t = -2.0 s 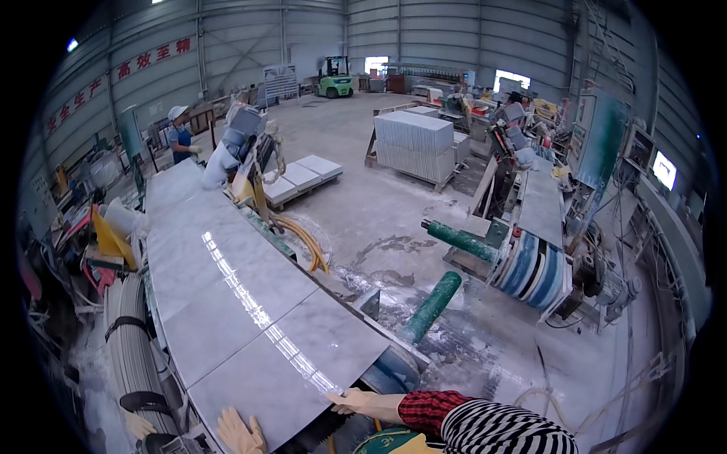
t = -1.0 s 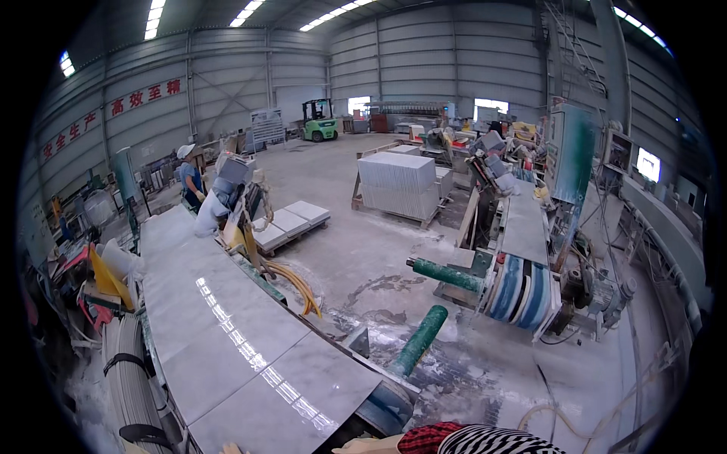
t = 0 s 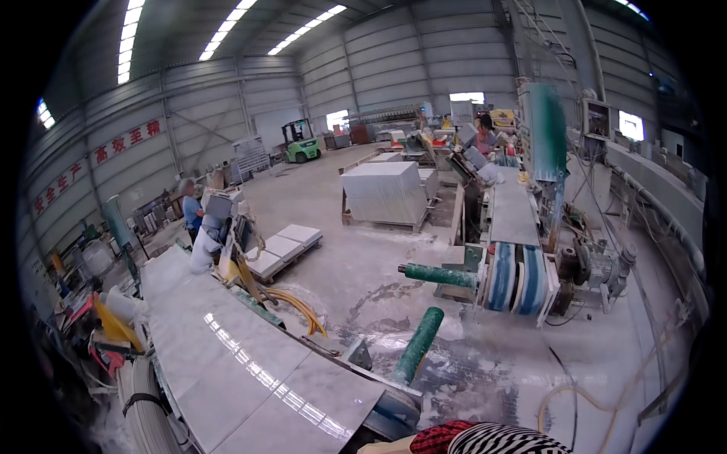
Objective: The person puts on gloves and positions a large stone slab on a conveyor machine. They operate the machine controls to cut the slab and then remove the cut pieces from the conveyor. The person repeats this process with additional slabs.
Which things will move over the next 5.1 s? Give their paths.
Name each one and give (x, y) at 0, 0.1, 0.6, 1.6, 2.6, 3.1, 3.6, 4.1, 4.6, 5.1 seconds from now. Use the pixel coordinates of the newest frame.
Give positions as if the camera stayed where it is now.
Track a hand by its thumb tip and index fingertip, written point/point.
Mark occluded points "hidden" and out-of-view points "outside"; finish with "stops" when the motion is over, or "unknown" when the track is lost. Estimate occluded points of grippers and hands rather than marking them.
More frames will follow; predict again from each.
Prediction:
polished grey-white marble slab: (301, 414) (302, 414) (307, 417) (278, 429) (295, 438) (293, 426) (308, 408) (375, 351) (481, 264) (532, 260)
left hand: outside outside outside outside outside outside/(272, 453) (274, 450)/(260, 449) (282, 427)/(270, 430) (411, 334)/(410, 343) (471, 332)/(469, 342)
right hand: outside outside outside (334, 453)/outside outside outside outside (389, 451)/outside (490, 320)/(488, 326) (541, 316)/(539, 310)

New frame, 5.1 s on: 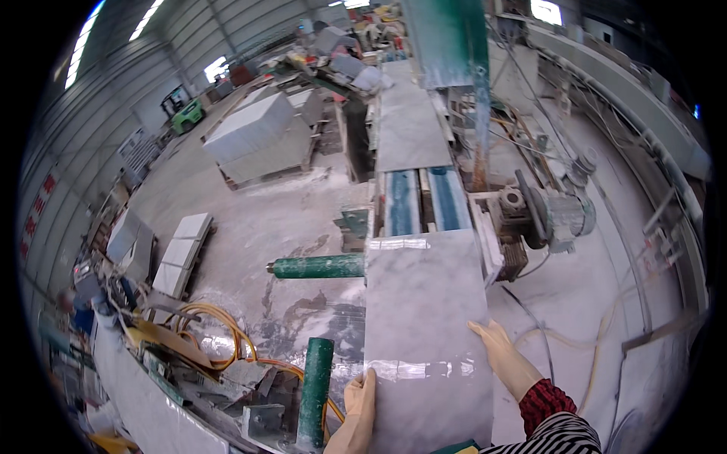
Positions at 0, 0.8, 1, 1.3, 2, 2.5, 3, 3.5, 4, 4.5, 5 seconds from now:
polished grey-white marble slab: (427, 340) (376, 336) (362, 325) (350, 283) (386, 175) (385, 168) (373, 197) (336, 205) stops
left hand: (371, 372)/(376, 376) (375, 339)/(379, 340) (372, 354)/(381, 355) (374, 345)/(388, 346) (380, 301)/(392, 307) (383, 298)/(394, 305) (401, 283)/(406, 286) (344, 337)/(356, 336) unknown
right hand: (475, 334)/(471, 321) (480, 383)/(478, 380) (482, 365)/(482, 370) (481, 334)/(475, 339) (474, 281)/(473, 294) (473, 274)/(474, 286) (484, 284)/(482, 280) (342, 315)/(339, 307) (301, 322)/(300, 314) (287, 330)/(287, 323) (290, 328)/(291, 321)

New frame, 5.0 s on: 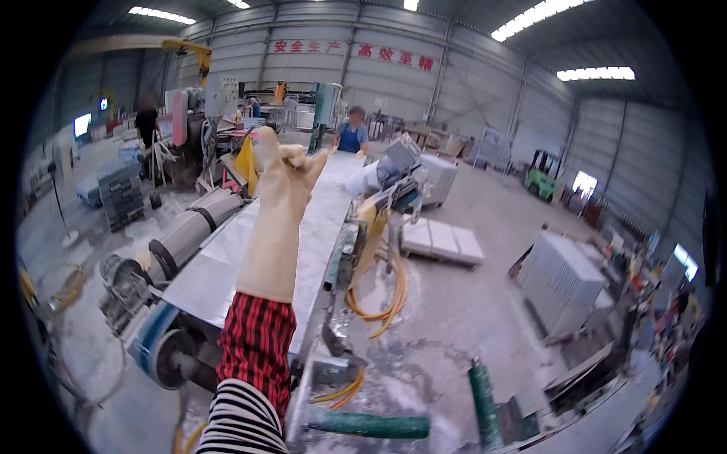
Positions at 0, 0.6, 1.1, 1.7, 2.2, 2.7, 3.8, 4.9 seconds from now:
left hand: (264, 134)/(296, 152) (299, 205)/(325, 230) (298, 374)/(292, 355) (287, 378)/(282, 363) (287, 381)/(282, 365) (294, 382)/(286, 368) (289, 364)/(281, 350) (282, 365)/(276, 350)
right hand: (428, 391)/(431, 389) (438, 408)/(440, 407) outside outside outside (432, 453)/outside (414, 421)/(404, 427) outside

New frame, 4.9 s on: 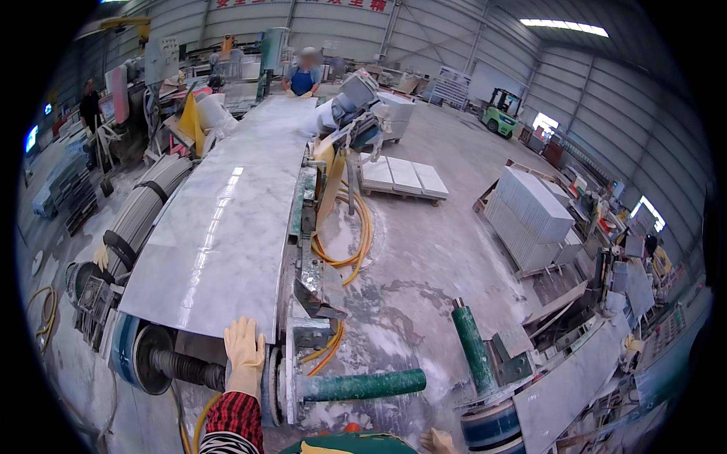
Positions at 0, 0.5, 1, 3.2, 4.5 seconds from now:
left hand: (261, 337)/(252, 322) (258, 338)/(249, 322) (253, 337)/(246, 322) (152, 385)/(146, 370) (57, 317)/(66, 312)
right hand: (429, 426)/(424, 429) (430, 433)/(424, 436) (418, 453)/outside (313, 417)/(313, 415) (270, 346)/(271, 333)

